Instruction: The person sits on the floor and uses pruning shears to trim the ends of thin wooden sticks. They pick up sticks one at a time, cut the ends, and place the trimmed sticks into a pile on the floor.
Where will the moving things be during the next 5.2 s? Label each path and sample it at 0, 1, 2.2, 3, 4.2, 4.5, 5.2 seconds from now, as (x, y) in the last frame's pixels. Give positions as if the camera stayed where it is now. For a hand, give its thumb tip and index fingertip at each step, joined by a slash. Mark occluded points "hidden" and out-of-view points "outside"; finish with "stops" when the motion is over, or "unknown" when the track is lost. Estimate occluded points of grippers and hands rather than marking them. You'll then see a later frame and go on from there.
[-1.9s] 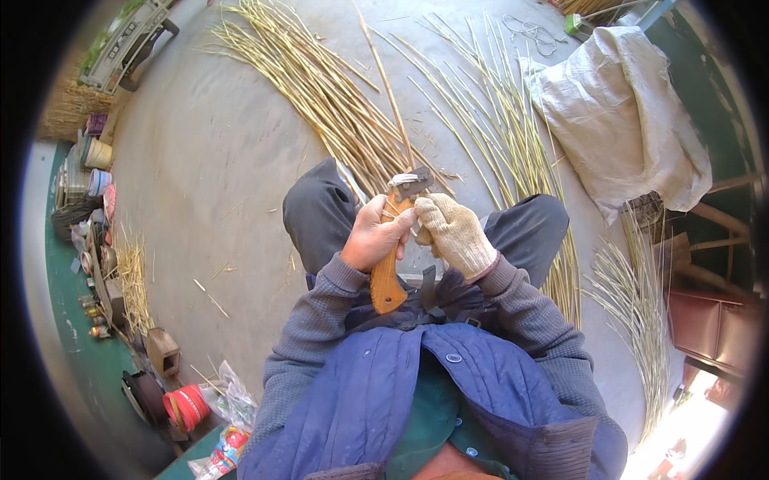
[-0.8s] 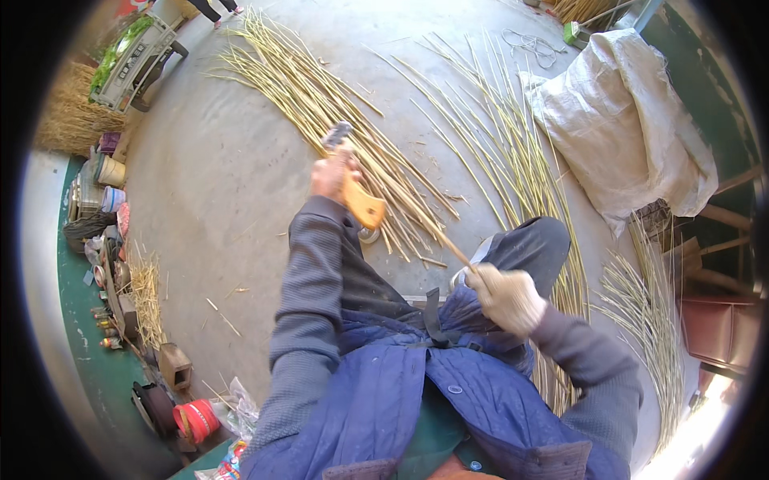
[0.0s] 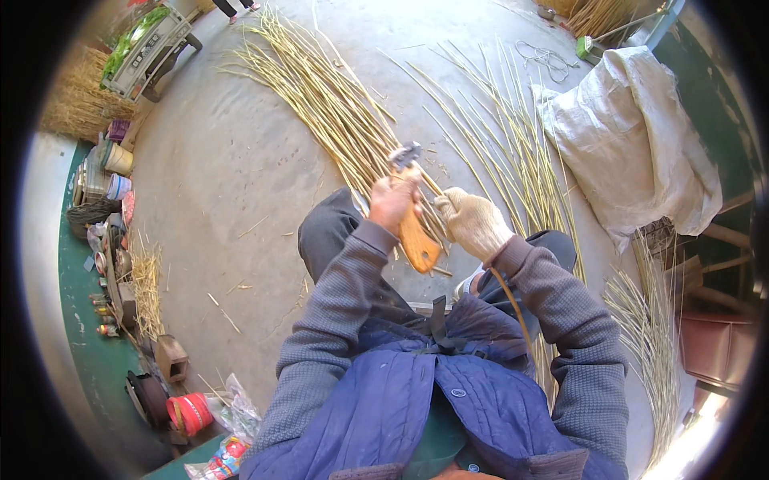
wooden-handled cutting tool: (408, 209) (263, 149) (317, 152) (397, 224) (365, 189) (338, 175) (313, 164)
thin wooden stick: (430, 182) (447, 216) (579, 357) hidden hidden hidden hidden
left hand: (414, 171)/(414, 176) (259, 116)/(258, 122) (331, 127)/(329, 134) (424, 204)/(415, 208) (381, 184)/(372, 182) (351, 171)/(343, 165) (322, 157)/(314, 168)
right hand: (443, 210)/(448, 211) (638, 371)/(638, 374) (586, 419)/(586, 419) (584, 265)/(588, 257) (457, 210)/(462, 213) (444, 197)/(447, 198) (401, 132)/(402, 123)

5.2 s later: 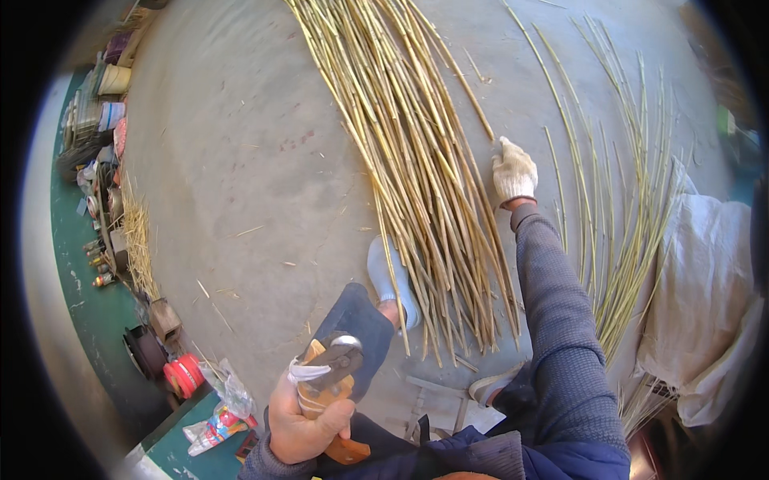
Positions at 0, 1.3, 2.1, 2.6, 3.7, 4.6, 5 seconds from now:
wooden-handled cutting tool: (328, 394) (381, 431) (378, 429) (382, 404) (318, 445) outside outside
thin wooden stick: (442, 48) (463, 117) (514, 222) (549, 473) outside (666, 456) hidden
left hand: (349, 405)/(330, 360) (405, 443)/(380, 397) (407, 435)/(391, 408) (415, 403)/(399, 382) (330, 455)/(325, 433) outside outside
right hand: (497, 156)/(504, 139) (505, 250)/(515, 252) (529, 351)/(539, 346) outside outside unknown

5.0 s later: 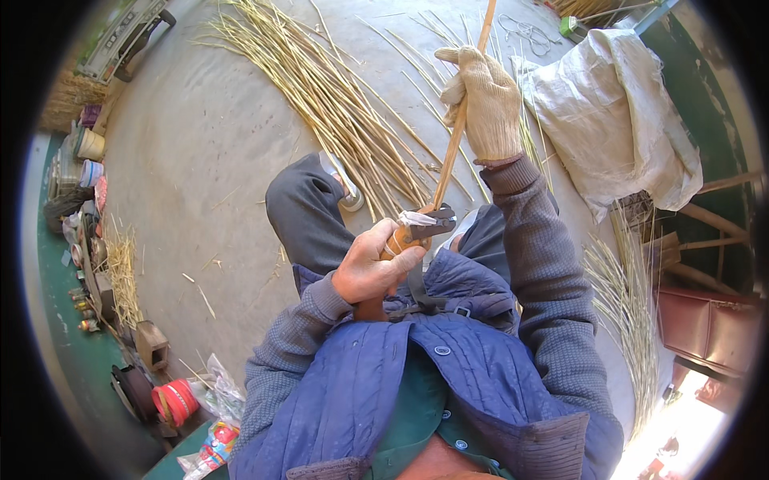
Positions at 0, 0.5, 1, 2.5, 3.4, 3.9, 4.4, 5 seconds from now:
wooden-handled cutting tool: (392, 252) (380, 255) (385, 259) (396, 115) (353, 82) (435, 111) (448, 151) (423, 132)
thin wooden stick: (485, 30) (487, 41) (474, 54) (427, 6) (388, 69) (442, 57) (443, 56) (440, 87)
left hand: (421, 253)/(413, 243) (406, 259)/(401, 241) (402, 269)/(395, 248) (422, 80)/(421, 81) (363, 29)/(363, 39) (450, 66)/(444, 79) (469, 114)/(461, 122) (438, 90)/(436, 99)
right hand: (471, 52)/(441, 56) (463, 75)/(436, 80) outside (461, 149)/(430, 170) (482, 261)/(472, 267) (529, 224)/(519, 215) (503, 189)/(494, 201) (527, 260)/(522, 255)

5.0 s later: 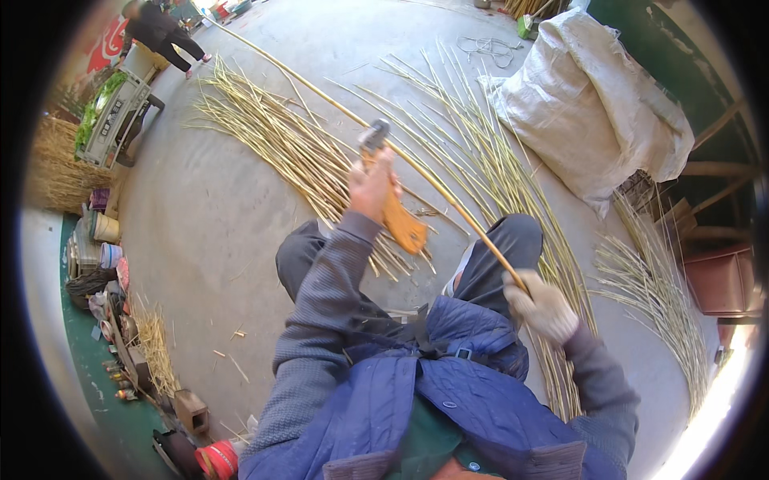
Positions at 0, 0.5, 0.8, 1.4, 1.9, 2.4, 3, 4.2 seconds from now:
wooden-handled cutting tool: (384, 192) (297, 165) (384, 198) (321, 160) (428, 230) (230, 161) (312, 190) (374, 197)
thin wooden stick: (390, 145) (382, 206) (395, 157) (423, 225) (463, 209) (481, 256) (574, 250) hidden
left hand: (388, 150)/(390, 157) (293, 128)/(296, 134) (391, 156)/(390, 165) (321, 121)/(323, 130) (441, 188)/(439, 197) (221, 136)/(224, 144) (319, 160)/(324, 159) (391, 183)/(386, 182)
right hand: (511, 289)/(509, 284) (534, 337)/(535, 338) (497, 278)/(497, 276) (548, 356)/(545, 353) (500, 271)/(504, 275) (581, 368)/(578, 371) (582, 268)/(580, 264) (460, 142)/(459, 146)

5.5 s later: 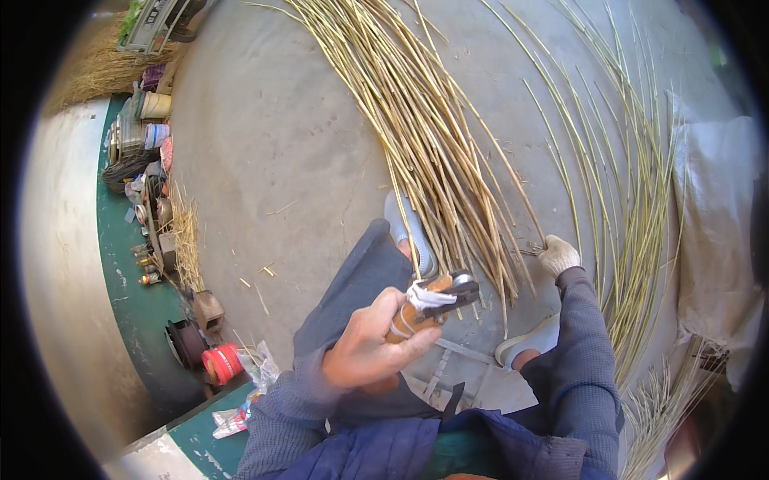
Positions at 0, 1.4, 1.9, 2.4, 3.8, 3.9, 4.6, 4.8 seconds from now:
wooden-handled cutting tool: (406, 324) (422, 284) (403, 400) (403, 470) (398, 457) (401, 458) (395, 462) (423, 476)
thin wooden stick: (493, 142) (558, 351) (607, 457) (637, 420) outside outside outside outside
left hand: (435, 336)/(411, 316) (460, 268)/(438, 258) (450, 410)/(448, 385) outside/(436, 466) (423, 473)/(418, 454) (424, 475)/(418, 455) outside/(415, 458) outside/(455, 474)
right hand: (545, 249)/(546, 248) outside outside (578, 454)/(544, 408) outside/(498, 475) outside/(497, 474) unknown

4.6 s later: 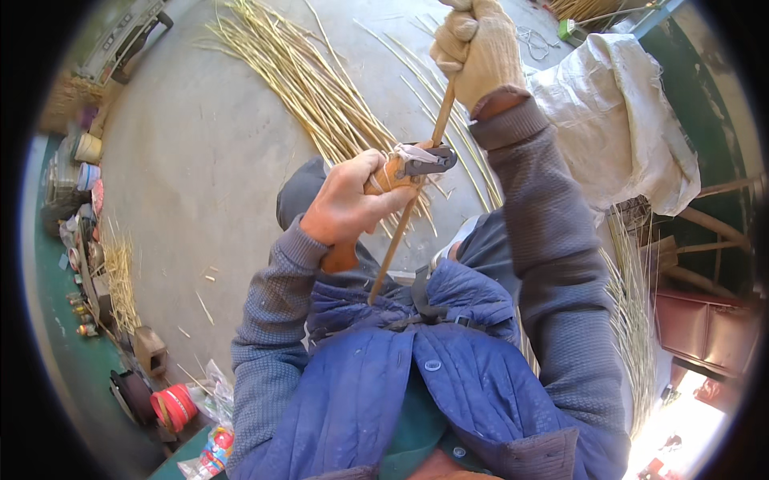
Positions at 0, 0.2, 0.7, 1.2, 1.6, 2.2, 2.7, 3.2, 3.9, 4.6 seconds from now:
wooden-handled cutting tool: (376, 192) (402, 189) (408, 244) (437, 72) (484, 69) (441, 82) (444, 132) (467, 152) (416, 124) (369, 91)
thin wooden stick: (454, 82) (497, 80) (539, 75) (524, 11) outside (471, 85) (468, 88) (486, 114) (465, 148) (457, 183)
left hand: (408, 203)/(390, 191) (435, 193)/(422, 171) (429, 258)/(410, 237) (494, 61)/(464, 61) (524, 37)/(504, 50) (461, 47)/(456, 61) (462, 93)/(456, 106) (488, 116)/(480, 131) (434, 87)/(431, 97) (379, 57)/(376, 67)
right hand: outside outside/(482, 8) outside (559, 13)/outside (528, 83)/(509, 86) (562, 311)/(559, 306) (521, 244)/(514, 240) (526, 228)/(517, 232) (537, 296)/(531, 294) (541, 341)/(536, 339)

